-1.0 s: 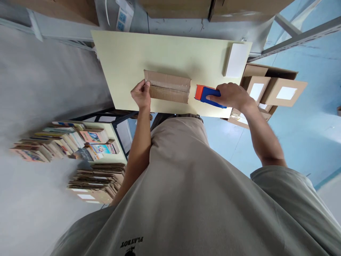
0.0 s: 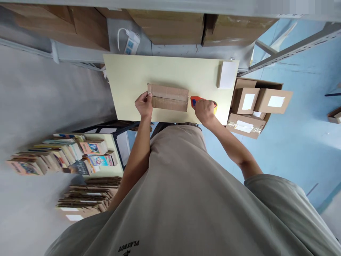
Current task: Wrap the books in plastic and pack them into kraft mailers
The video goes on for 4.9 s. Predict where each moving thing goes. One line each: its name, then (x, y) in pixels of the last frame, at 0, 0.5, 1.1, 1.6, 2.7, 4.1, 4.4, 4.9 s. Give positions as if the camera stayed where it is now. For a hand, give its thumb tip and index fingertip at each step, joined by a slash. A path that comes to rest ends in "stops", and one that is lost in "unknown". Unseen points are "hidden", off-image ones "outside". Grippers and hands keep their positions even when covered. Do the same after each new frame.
small brown cardboard box: (168, 97) (148, 104) (148, 104) (165, 98) (163, 89) stops
blue and orange tape dispenser: (199, 103) (210, 45) outside outside stops
left hand: (152, 90)/(152, 95) (185, 58)/(187, 41) (164, 60)/(165, 44) unknown
right hand: (193, 108)/(196, 109) (207, 64)/(215, 59) outside (181, 103)/(188, 99) (182, 111)/(189, 105) (214, 86)/(221, 64) (216, 90)/(217, 74) (221, 80)/(221, 82)

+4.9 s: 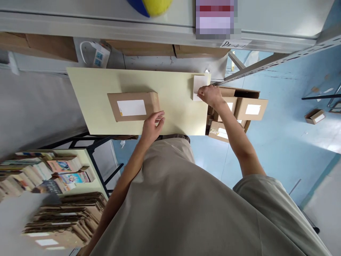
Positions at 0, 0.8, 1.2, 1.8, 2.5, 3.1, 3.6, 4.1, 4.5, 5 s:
white adhesive label: (201, 87) (199, 90) (199, 91) (201, 104) (199, 122) (167, 120) (100, 138) outside outside outside
left hand: (164, 118)/(165, 114) (165, 118)/(167, 113) (179, 112)/(182, 107) (191, 105)/(196, 95) (188, 106)/(195, 98) (158, 117)/(158, 120) (101, 137)/(110, 133) (31, 136)/(43, 132) (13, 131)/(26, 126) outside
right hand: (196, 93)/(197, 95) (192, 86)/(195, 73) (201, 86)/(199, 78) (200, 112)/(197, 114) (201, 126)/(198, 128) (182, 109)/(188, 111) (139, 126)/(153, 123) (43, 138)/(69, 130) (11, 134)/(49, 130) outside/(30, 122)

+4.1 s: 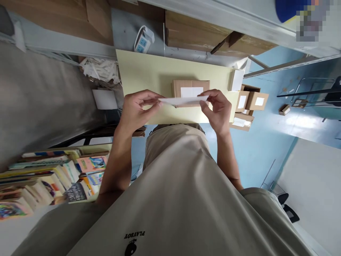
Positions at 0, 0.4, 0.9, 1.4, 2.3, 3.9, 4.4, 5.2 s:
white adhesive label: (184, 100) (166, 91) (151, 84) (149, 86) (133, 100) (158, 103) (165, 106) (203, 93)
left hand: (166, 103)/(162, 102) (143, 100)/(146, 97) (124, 105)/(122, 69) (127, 112)/(116, 72) (138, 111)/(131, 76) (113, 93)/(110, 98) (51, 58)/(45, 61) (200, 100)/(190, 100)
right hand: (198, 100)/(199, 98) (189, 93)/(183, 98) (168, 96)/(174, 90) (166, 97)/(173, 92) (139, 111)/(138, 108) (169, 104)/(173, 109) (172, 108)/(176, 112) (194, 110)/(191, 108)

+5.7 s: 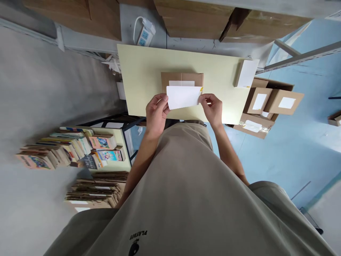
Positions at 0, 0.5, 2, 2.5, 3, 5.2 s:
white adhesive label: (184, 97) (176, 103) (181, 87) (182, 87) (181, 88) (185, 88)
left hand: (166, 94)/(165, 99) (165, 100)/(162, 106) unknown
right hand: (200, 96)/(199, 99) (191, 103)/(193, 107) (195, 89)/(193, 91) (192, 88)/(191, 88) (183, 85)/(185, 87) (173, 95)/(178, 89)

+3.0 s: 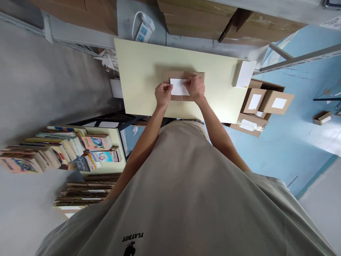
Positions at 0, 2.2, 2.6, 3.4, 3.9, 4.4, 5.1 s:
small brown cardboard box: (183, 85) (183, 85) (183, 85) (185, 91) (193, 115) (228, 122) (262, 138)
white adhesive label: (181, 87) (185, 87) (185, 87) (189, 81) (198, 105) (232, 114) (271, 135)
left hand: (179, 80)/(171, 87) (173, 93)/(169, 85) (170, 96)/(169, 86) (164, 99)/(165, 95) (179, 108)/(180, 106) (221, 125)/(222, 120) (265, 142)/(269, 136)
right hand: (184, 83)/(186, 86) (174, 94)/(178, 87) (173, 85)/(179, 87) (201, 103)/(201, 102) (206, 125)/(205, 125) (250, 135)/(243, 134) (275, 154)/(271, 151)

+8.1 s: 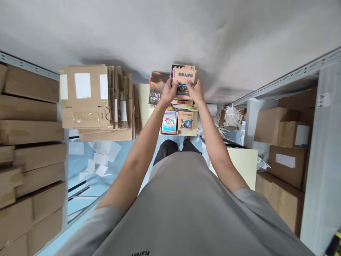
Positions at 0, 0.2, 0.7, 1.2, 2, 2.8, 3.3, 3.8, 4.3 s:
pink illustrated paperback book: (184, 81) (187, 86) (189, 126) (167, 121) stops
tan book with colored semicircles: hidden (178, 76) (178, 76) (178, 76) (178, 81) (177, 126) (213, 179) (281, 244) (289, 248)
left hand: (182, 79)/(179, 80) (187, 85)/(182, 82) (185, 128)/(188, 122) (169, 125)/(166, 118) (178, 95)/(174, 88) (174, 126)/(177, 129) (202, 165)/(205, 160) (250, 208)/(245, 195) (260, 220)/(250, 203)
right hand: (185, 79)/(189, 78) (191, 85)/(191, 86) (192, 129)/(197, 128) (169, 121)/(173, 119) (188, 89)/(195, 91) (191, 133)/(194, 132) (212, 177)/(210, 170) (258, 222)/(250, 207) (263, 224)/(255, 208)

